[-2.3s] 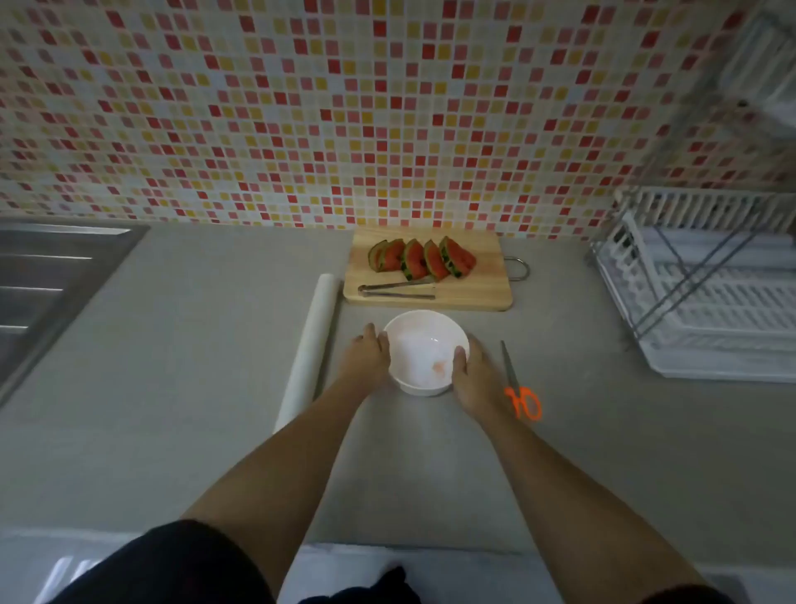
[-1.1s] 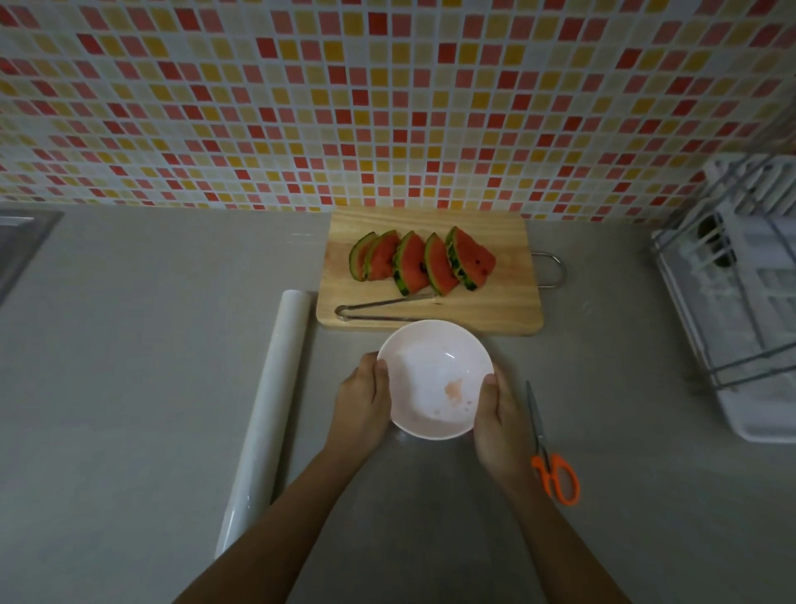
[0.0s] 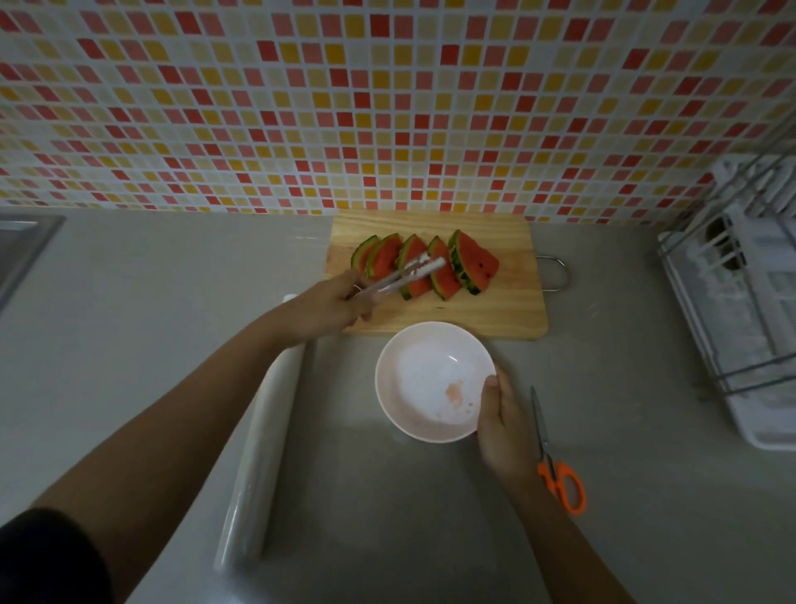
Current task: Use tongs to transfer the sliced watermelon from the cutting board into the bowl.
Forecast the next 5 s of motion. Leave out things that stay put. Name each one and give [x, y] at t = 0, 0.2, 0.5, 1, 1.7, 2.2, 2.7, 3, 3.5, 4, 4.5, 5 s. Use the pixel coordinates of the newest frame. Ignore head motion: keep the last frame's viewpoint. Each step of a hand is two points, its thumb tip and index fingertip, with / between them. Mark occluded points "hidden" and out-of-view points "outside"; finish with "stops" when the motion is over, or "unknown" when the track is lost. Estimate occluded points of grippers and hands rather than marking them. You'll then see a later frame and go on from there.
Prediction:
metal tongs: [396, 280] [427, 283] [446, 290] [441, 281] [391, 382] [376, 370] [419, 295] [412, 323] [395, 388] [375, 314] [371, 298] [386, 381]
watermelon slice: [474, 262] [474, 262] [476, 257] [479, 257] [443, 404] [418, 463] stops
watermelon slice: [443, 270] [443, 270] [443, 270] [443, 270] [443, 270] [443, 270] [448, 268] [450, 265] [443, 381] [418, 394] stops
watermelon slice: [413, 262] [413, 262] [413, 262] [413, 262] [413, 262] [413, 262] [413, 262] [413, 262] [413, 262] [413, 262] [423, 276] [447, 399]
left hand: [387, 293]/[380, 303] [421, 285]/[407, 308] [436, 291]/[429, 308] [426, 283]/[419, 299] [381, 369]/[366, 385] [378, 348]/[354, 371] [402, 301]/[402, 310] [385, 298]/[383, 310] [377, 371]/[355, 396] [362, 310]/[356, 327] [360, 298]/[359, 309] [368, 373]/[354, 400]
right hand: [492, 376]/[480, 361] [491, 376]/[480, 363] [490, 377]/[482, 363] [492, 375]/[478, 361] [494, 369]/[470, 370] [492, 365]/[475, 364] [491, 348]/[472, 361] stops

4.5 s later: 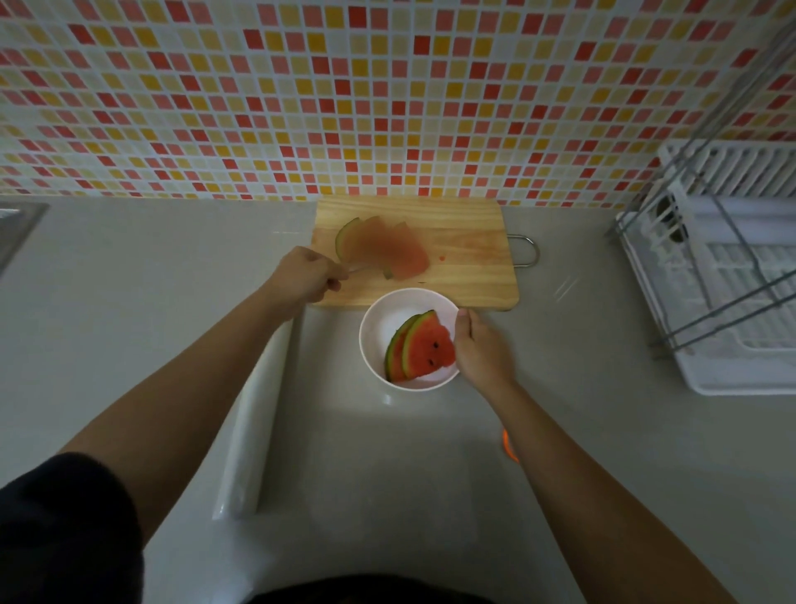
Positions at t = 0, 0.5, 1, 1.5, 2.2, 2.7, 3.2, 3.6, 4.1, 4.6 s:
metal tongs: [356, 270] [372, 339] [336, 268] [329, 258] [332, 269] [342, 265] [392, 338] [322, 244] [328, 251] [346, 322]
watermelon slice: [404, 250] [426, 341] [412, 353] stops
watermelon slice: [369, 239] [369, 239] [369, 239] [373, 241] [379, 248] [388, 244] [439, 332] [441, 342] stops
small watermelon slice: [347, 238] [347, 238] [347, 238] [347, 238] [347, 238] [347, 238] [347, 238] [347, 238] [356, 243] [385, 314]
left hand: [345, 272]/[344, 282] [354, 335]/[342, 359] [324, 270]/[313, 297] [313, 261]/[312, 278] [325, 266]/[316, 284] [330, 272]/[334, 285] [373, 331]/[349, 362] [313, 244]/[300, 280] [315, 258]/[319, 276] [328, 330]/[330, 336]

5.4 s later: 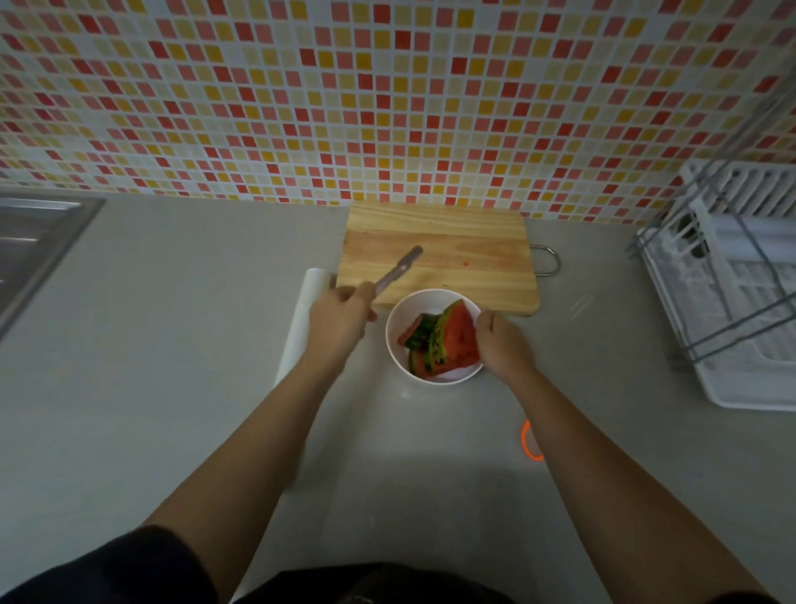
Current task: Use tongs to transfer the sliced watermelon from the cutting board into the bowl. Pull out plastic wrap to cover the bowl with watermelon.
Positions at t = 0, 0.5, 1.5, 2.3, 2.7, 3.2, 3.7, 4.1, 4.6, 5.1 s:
white bowl: [435, 336] [436, 335] [435, 337] [435, 407] [428, 407] [427, 409] [437, 414] stops
metal tongs: [391, 275] [378, 236] [374, 245] stops
roll of plastic wrap: [294, 354] [294, 354] [294, 354] [294, 354] [271, 415] [273, 428] [319, 438] [477, 440] [542, 489] hidden
left hand: [368, 286]/[377, 311] [378, 249]/[370, 259] [385, 306]/[399, 301] [341, 357]/[337, 341] [289, 354]/[292, 379] [303, 351]/[296, 375] [354, 311]/[357, 314] [452, 281]/[430, 266] [469, 293]/[442, 270] [477, 307]/[450, 291]
right hand: [489, 309]/[477, 329] [488, 313]/[478, 338] [489, 315]/[469, 301] [495, 364]/[471, 348] [496, 365]/[469, 349] [496, 363]/[469, 347] [506, 342]/[509, 317] [515, 192]/[507, 190] [508, 148]/[508, 144] [535, 80]/[556, 77]

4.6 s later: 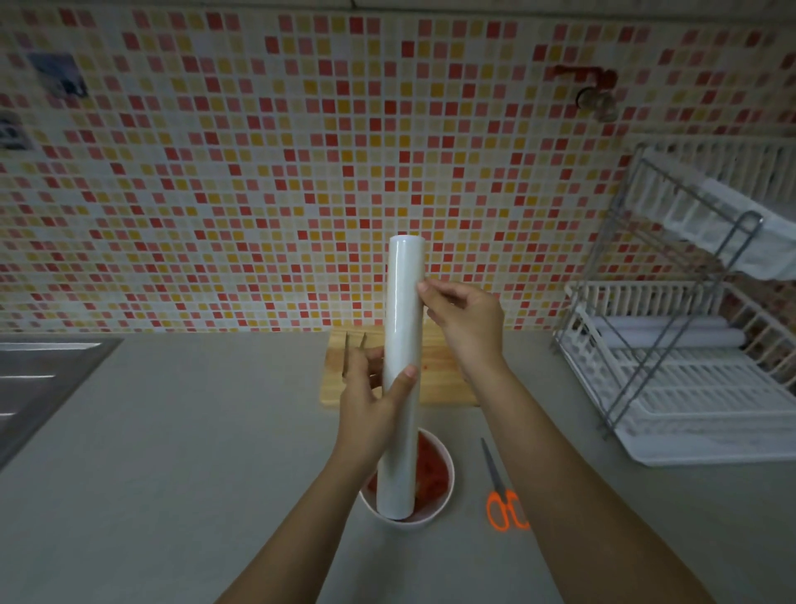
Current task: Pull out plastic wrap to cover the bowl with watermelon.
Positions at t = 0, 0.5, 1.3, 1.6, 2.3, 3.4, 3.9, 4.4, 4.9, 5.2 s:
roll of plastic wrap: [402, 374] [401, 376] [393, 348] [392, 330] [378, 296] [367, 269] [381, 316] [399, 392] [394, 428] [383, 454]
left hand: [412, 366]/[394, 354] [416, 373]/[397, 362] [399, 351]/[384, 329] [400, 335]/[388, 313] [384, 303]/[375, 282] [367, 276]/[363, 260] [382, 309]/[383, 301] [425, 358]/[395, 351] [411, 387]/[383, 396] [376, 418]/[392, 433]
right hand: [420, 282]/[422, 280] [422, 253]/[435, 250] [422, 239]/[443, 222] [452, 218]/[476, 202] [414, 284]/[418, 283] [388, 404]/[393, 376] [455, 328]/[424, 323] [435, 318]/[436, 346] [455, 362]/[452, 385] [467, 404]/[459, 419]

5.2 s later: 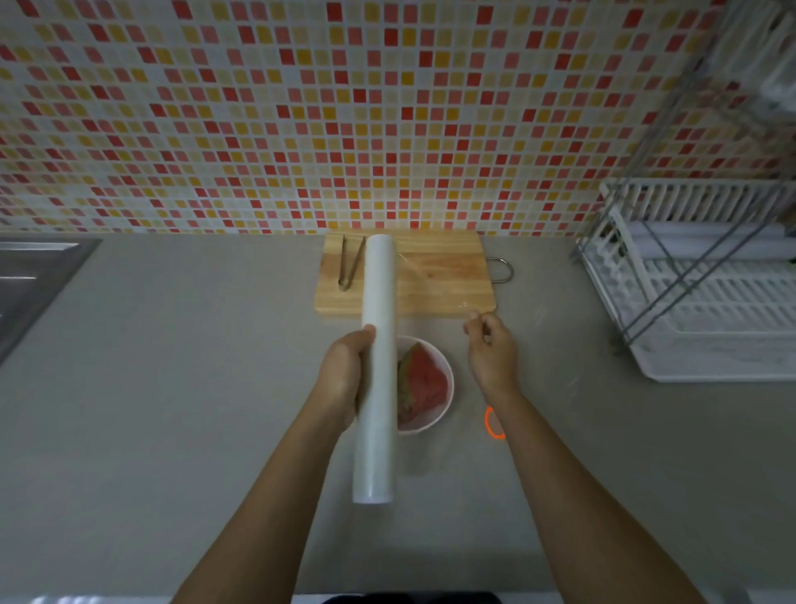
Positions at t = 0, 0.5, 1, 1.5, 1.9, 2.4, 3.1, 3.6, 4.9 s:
white bowl: [408, 385] [408, 385] [408, 385] [408, 385] [408, 385] [408, 385] [408, 385] [408, 385] [422, 355]
roll of plastic wrap: [377, 367] [351, 383] [342, 375] [336, 383] [335, 385] [335, 384] [335, 384] [335, 385] [358, 358]
left hand: [371, 329]/[388, 345] [357, 346]/[362, 358] [361, 339]/[332, 345] [351, 346]/[332, 355] [348, 349]/[323, 334] [348, 348]/[323, 332] [348, 349]/[324, 335] [346, 348]/[323, 335] [367, 351]/[355, 353]
right hand: [473, 316]/[463, 331] [475, 333]/[467, 350] [459, 335]/[446, 340] [450, 338]/[444, 336] [451, 338]/[431, 346] [445, 346]/[440, 341] [451, 342]/[438, 344] [479, 332]/[453, 326] [470, 334]/[456, 340]

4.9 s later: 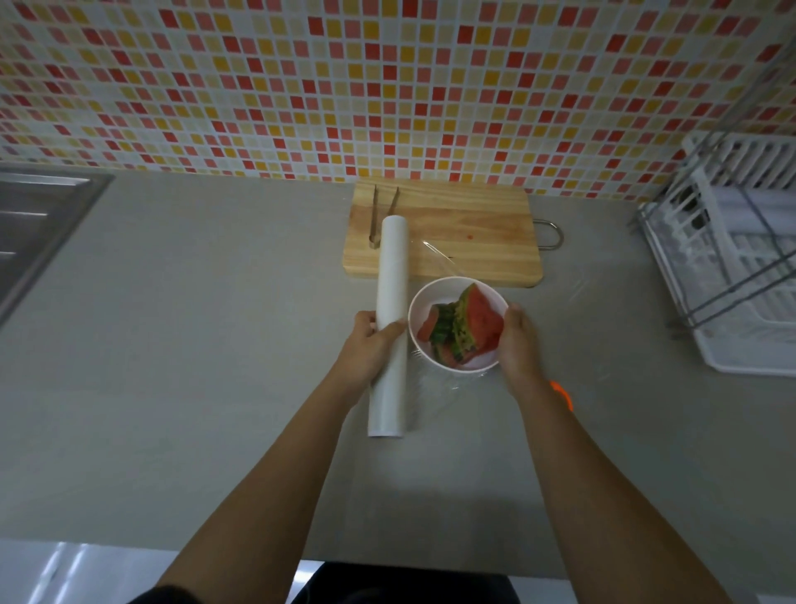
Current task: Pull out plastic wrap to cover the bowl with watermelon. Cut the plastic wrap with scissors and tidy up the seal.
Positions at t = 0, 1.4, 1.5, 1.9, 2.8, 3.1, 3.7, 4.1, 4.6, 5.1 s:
roll of plastic wrap: [391, 325] [376, 326] [377, 327] [375, 330] [375, 329] [375, 328] [374, 327] stops
orange-handled scissors: [560, 394] [560, 394] [560, 394] [560, 394] [550, 392] [523, 393] [421, 544] [384, 571] [359, 531] [355, 502]
left hand: [402, 318]/[387, 319] [373, 361]/[377, 379] [372, 360]/[377, 381] [368, 363]/[376, 379] stops
right hand: [515, 306]/[496, 310] [517, 303]/[500, 311] [517, 303]/[500, 311] [516, 303]/[498, 313] [556, 389]/[567, 384] [515, 362]/[512, 346] [407, 494]/[412, 491] [379, 490]/[383, 530] [368, 464]/[378, 501] [364, 449]/[376, 480]

